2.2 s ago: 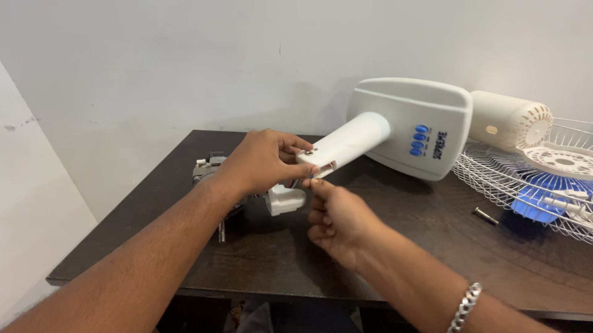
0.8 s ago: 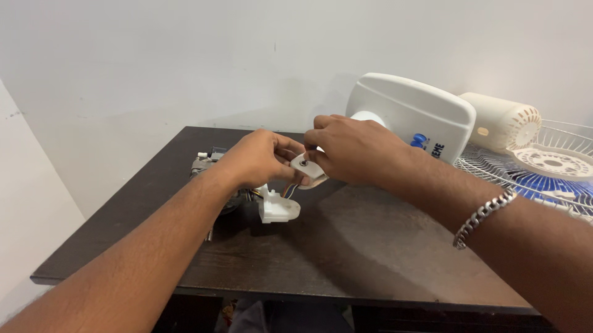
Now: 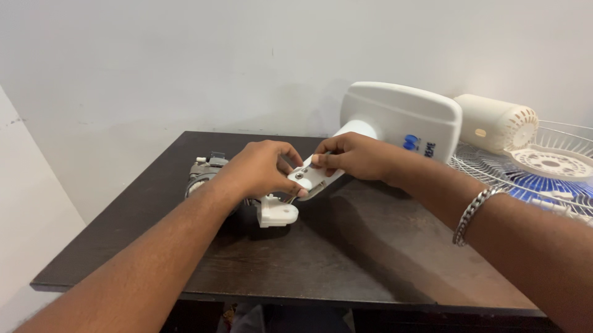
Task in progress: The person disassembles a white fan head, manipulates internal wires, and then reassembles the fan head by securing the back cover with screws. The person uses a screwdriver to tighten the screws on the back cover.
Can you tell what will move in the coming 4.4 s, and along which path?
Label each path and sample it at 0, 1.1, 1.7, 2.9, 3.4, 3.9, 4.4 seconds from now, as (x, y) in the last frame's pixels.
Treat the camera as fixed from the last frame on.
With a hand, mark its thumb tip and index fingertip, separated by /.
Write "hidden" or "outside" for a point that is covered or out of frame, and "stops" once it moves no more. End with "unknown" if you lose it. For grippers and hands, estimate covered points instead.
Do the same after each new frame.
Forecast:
white fan base with stand column: (382, 128) (403, 135) (391, 123) (393, 134) (390, 134) (389, 134) (380, 120)
small blue screwdriver: (307, 166) (320, 174) (316, 180) (338, 162) (339, 166) (337, 171) (327, 183)
fan motor with white bracket and wires: (208, 182) (208, 182) (208, 182) (208, 182) (217, 188) (216, 188) (230, 207)
left hand: (303, 198)/(298, 167) (309, 201)/(301, 155) (311, 188)/(299, 149) (301, 196)/(310, 162) (305, 199)/(311, 166) (313, 205)/(311, 167) (310, 161)/(302, 149)
right hand: (313, 160)/(313, 168) (328, 174)/(324, 185) (323, 182)/(318, 191) (345, 166)/(338, 176) (348, 171)/(341, 182) (344, 177)/(334, 181) (337, 186)/(326, 197)

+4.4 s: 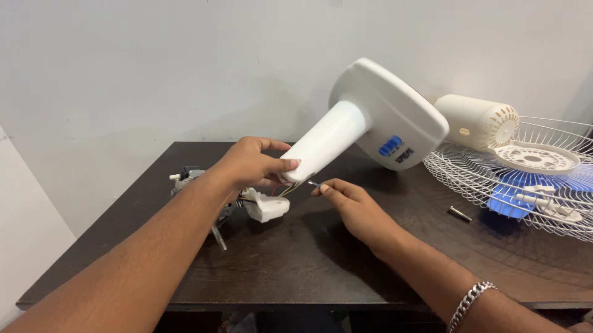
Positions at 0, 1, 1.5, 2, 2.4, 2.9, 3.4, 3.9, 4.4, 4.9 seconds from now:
white fan base with stand column: (363, 120) (355, 129) (357, 128) (357, 128) (358, 128) (356, 127) (351, 126) (351, 125) (354, 128) (370, 134)
left hand: (296, 164)/(289, 152) (293, 153)/(293, 157) (298, 157)/(299, 159) (295, 152)/(300, 158) (297, 153)/(299, 158) (298, 153)/(302, 159) (296, 151)/(300, 158) (293, 150)/(299, 156) (288, 150)/(298, 158) (284, 150)/(298, 157)
right hand: (325, 187)/(314, 198) (307, 181)/(295, 194) (307, 182)/(299, 195) (308, 186)/(292, 191) (308, 188)/(288, 191) (307, 184)/(292, 197) (311, 184)/(294, 197) (308, 186)/(291, 193) (332, 184)/(318, 189) (322, 176)/(319, 183)

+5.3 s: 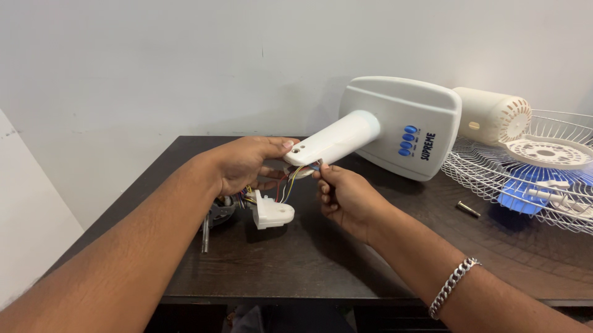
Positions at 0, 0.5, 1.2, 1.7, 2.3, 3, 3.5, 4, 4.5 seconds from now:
left hand: (291, 144)/(306, 150) (295, 149)/(303, 154) (293, 149)/(302, 152) (294, 147)/(303, 153) (297, 147)/(301, 151) (295, 148)/(301, 156) (290, 144)/(300, 152) (290, 149)/(291, 156) (294, 158)/(296, 154)
right hand: (324, 162)/(315, 177) (322, 171)/(317, 184) (327, 172)/(319, 177) (324, 172)/(313, 183) (323, 176)/(314, 180) (320, 176)/(312, 180) (320, 176)/(321, 187) (315, 175)/(314, 188) (334, 163)/(332, 168)

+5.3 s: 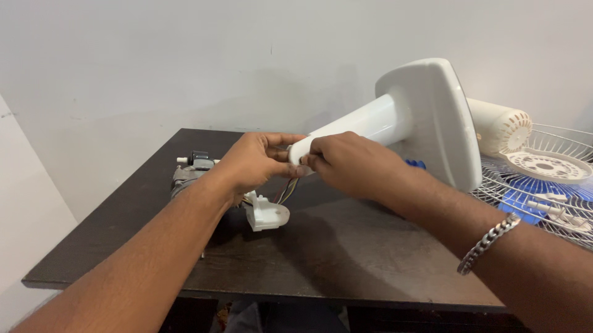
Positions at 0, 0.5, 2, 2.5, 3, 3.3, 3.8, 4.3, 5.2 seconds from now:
white fan base with stand column: (400, 122) (385, 119) (385, 119) (357, 123) (354, 123) (354, 127) (356, 122) stops
small blue screwdriver: hidden hidden hidden (312, 154) (343, 164) (365, 151) (440, 155) (501, 189) (502, 211)
long metal bolt: (476, 221) (476, 221) (476, 221) (476, 221) (476, 221) (476, 221) (468, 207) (460, 195) (466, 206)
left hand: (300, 177)/(305, 146) (302, 169)/(300, 142) (298, 162)/(299, 142) (296, 153)/(299, 144) (298, 151)/(299, 156) (334, 147)/(335, 141) (395, 167)/(408, 155) (399, 187)/(402, 170) (403, 183)/(402, 172)
right hand: (313, 160)/(318, 165) (309, 151)/(300, 154) (311, 160)/(305, 160) (317, 159)/(315, 169) (322, 172)/(335, 182) (350, 148)/(340, 162) (408, 157)/(432, 165) (469, 206)/(493, 214) (478, 218)/(499, 221)

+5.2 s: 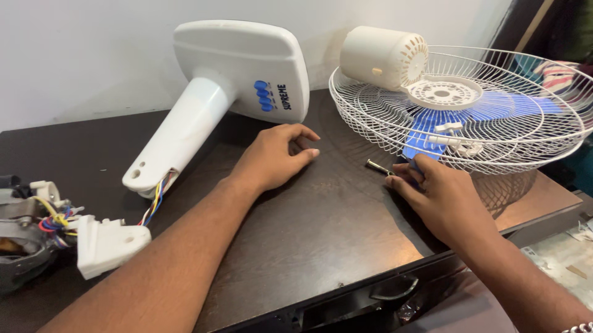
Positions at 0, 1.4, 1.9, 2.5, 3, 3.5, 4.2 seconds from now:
small blue screwdriver: (414, 166) hidden (311, 132) (308, 134) (315, 133) (307, 132) (315, 132)
long metal bolt: (379, 168) (273, 133) (274, 137) (277, 144) (274, 146) stops
small metal nut: hidden (267, 135) (269, 138) (272, 145) (270, 146) stops
left hand: (313, 154)/(313, 141) (264, 141)/(269, 135) (267, 143)/(267, 137) (270, 150)/(270, 144) stops
right hand: (392, 179)/(413, 177) (286, 131)/(299, 139) (288, 130)/(306, 142) (288, 137)/(309, 145) (286, 144)/(299, 151) (286, 137)/(295, 149) (287, 148)/(312, 147)

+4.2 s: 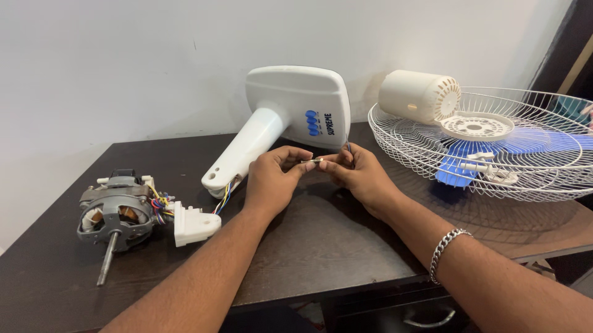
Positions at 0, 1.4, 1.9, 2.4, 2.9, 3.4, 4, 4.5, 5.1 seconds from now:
left hand: (311, 165)/(309, 157) (304, 158)/(296, 130) (311, 156)/(307, 144) (309, 154)/(308, 158) (311, 150)/(316, 156) (308, 152)/(311, 151) (305, 148)/(307, 149) (313, 147)/(315, 162) (312, 164)/(305, 148)
right hand: (325, 162)/(347, 161) (318, 169)/(320, 165) (322, 161)/(344, 162) (324, 165)/(343, 167) (323, 167)/(331, 167) (323, 163)/(345, 166) (325, 163)/(339, 168) (326, 158)/(346, 161) (326, 160)/(332, 160)

